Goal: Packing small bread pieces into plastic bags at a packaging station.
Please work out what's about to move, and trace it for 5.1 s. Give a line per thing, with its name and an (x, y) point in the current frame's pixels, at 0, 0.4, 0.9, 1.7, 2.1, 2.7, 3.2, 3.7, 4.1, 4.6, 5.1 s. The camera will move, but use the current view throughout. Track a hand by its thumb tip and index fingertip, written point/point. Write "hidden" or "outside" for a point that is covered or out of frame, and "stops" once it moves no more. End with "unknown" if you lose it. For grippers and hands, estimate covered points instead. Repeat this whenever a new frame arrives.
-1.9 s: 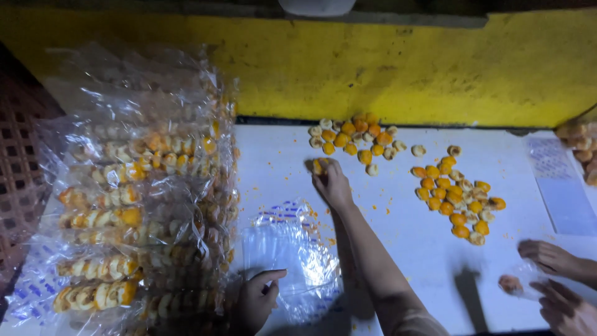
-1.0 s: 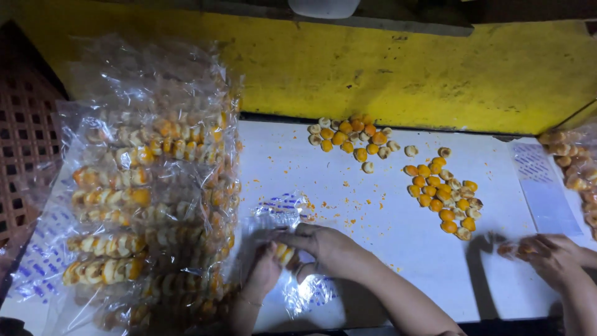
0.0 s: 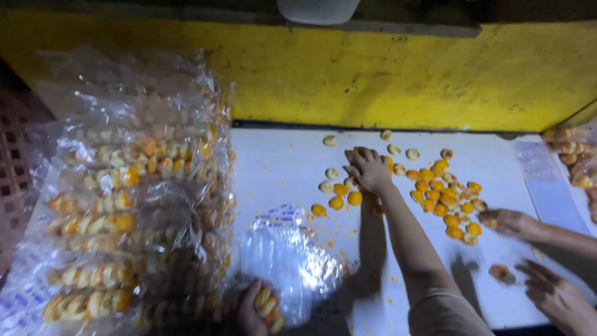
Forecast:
clear plastic bag: (268, 302) (271, 274) (280, 291) (269, 284) (165, 193) (171, 184) stops
clear plastic bag: hidden hidden hidden hidden (266, 310) (266, 310) (274, 285) (293, 294) (276, 286) (276, 284) (294, 282)
stack of small orange-topped breads: (268, 307) (271, 282) (280, 298) (271, 286) (168, 196) (173, 185) stops
stack of small orange-topped breads: hidden hidden hidden hidden hidden hidden hidden hidden (360, 213) (338, 205) (306, 234)
left hand: (259, 279)/(267, 291) (256, 248)/(259, 272) (274, 274)/(278, 287) (273, 305)/(266, 275) (151, 218)/(153, 199) (136, 199)/(120, 184) (283, 295)/(281, 293) (281, 290)/(282, 305) (272, 305)/(288, 302) (268, 312)/(284, 307) (297, 265)/(302, 255)
right hand: (347, 167)/(350, 152) (332, 193)/(334, 187) (303, 268)/(300, 264) (296, 328)/(270, 298) (317, 302)/(308, 274) (329, 292)/(323, 276) (287, 323)/(275, 295) (323, 281)/(336, 295) (354, 222)/(362, 213) (328, 210)/(342, 198) (302, 254)/(310, 224)

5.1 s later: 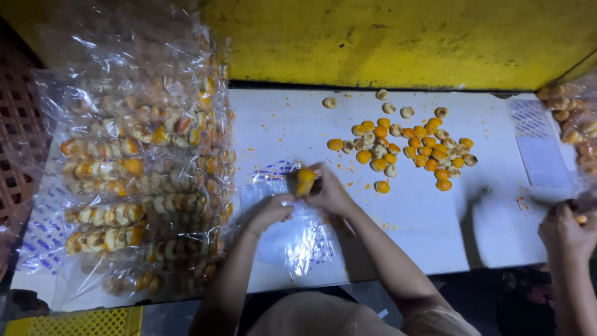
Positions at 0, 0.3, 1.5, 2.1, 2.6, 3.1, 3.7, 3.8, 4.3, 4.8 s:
clear plastic bag: (294, 224) (293, 227) (303, 222) (293, 219) (300, 218) (257, 221) (162, 157) stops
clear plastic bag: hidden hidden hidden hidden hidden hidden (273, 225) (273, 225) (287, 226) (282, 219)
stack of small orange-topped breads: (304, 181) (319, 204) (302, 227) (291, 225) (300, 223) (257, 221) (162, 157) stops
left hand: (296, 208)/(301, 201) (339, 226)/(353, 211) (300, 200)/(303, 205) (284, 193)/(294, 201) (305, 201)/(304, 190) (236, 218)/(256, 198) (268, 237)/(266, 233) (297, 262)/(289, 251) (291, 230)/(288, 232) (282, 236)/(292, 229)
right hand: (301, 197)/(308, 170) (325, 221)/(325, 208) (366, 188)/(369, 182) (361, 185)/(368, 178) (308, 211)/(304, 204) (305, 242)/(295, 200) (320, 243)/(315, 222) (308, 252)/(303, 235) (302, 234)/(303, 241) (381, 161)/(401, 156)

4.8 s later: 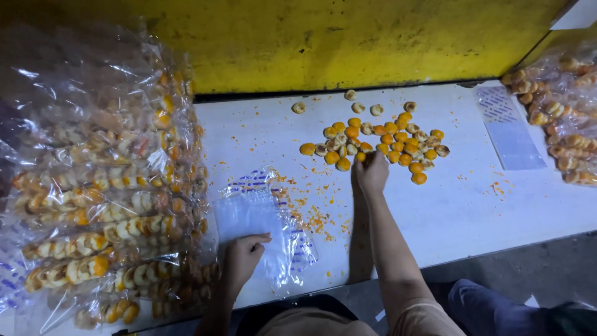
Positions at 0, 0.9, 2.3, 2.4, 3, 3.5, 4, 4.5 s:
clear plastic bag: (254, 229) (251, 228) (248, 217) (258, 213) (261, 211) (282, 225) (265, 223) (67, 188)
stack of small orange-topped breads: (364, 157) (321, 145) (249, 220) (259, 218) (264, 217) (285, 230) (271, 226) (214, 216)
small orange-topped bread: (307, 149) (307, 149) (300, 156) (284, 186) (251, 201) hidden hidden hidden
left hand: (259, 245)/(269, 238) (256, 246)/(270, 237) (232, 200)/(241, 205) (246, 199)/(255, 202) (246, 190)/(257, 192) (282, 195)/(281, 198) (249, 225)/(236, 215) (82, 196)/(45, 169)
right hand: (355, 160)/(373, 154) (315, 151)/(325, 137) (299, 162)/(300, 152) (290, 194)/(289, 182) (334, 149)/(345, 141) (282, 209)/(280, 206) (281, 221)/(276, 220) (288, 213)/(281, 211)

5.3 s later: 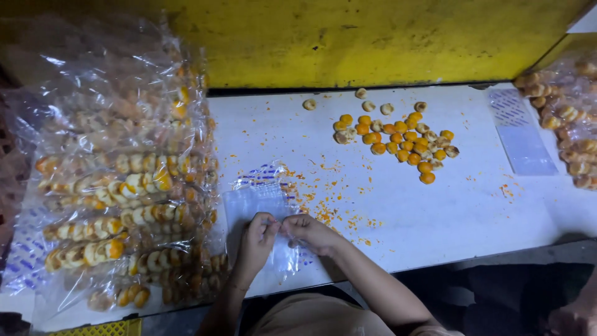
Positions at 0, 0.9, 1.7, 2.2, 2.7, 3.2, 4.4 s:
clear plastic bag: (266, 224) (260, 220) (261, 219) (276, 222) (297, 213) (272, 195) (265, 207)
stack of small orange-topped breads: hidden (369, 142) (353, 135) (316, 159) (317, 186) (271, 201) (265, 215)
left hand: (274, 228)/(276, 230) (259, 241)/(271, 224) (258, 244)/(270, 229) (294, 203)/(296, 198) (307, 191)/(310, 177) (259, 176)/(268, 180) (256, 184)/(262, 186)
right hand: (286, 222)/(288, 231) (366, 149)/(372, 137) (347, 141)/(357, 130) (314, 168)/(320, 148) (317, 201)/(314, 202) (331, 133)/(338, 127) (306, 182)/(308, 171)

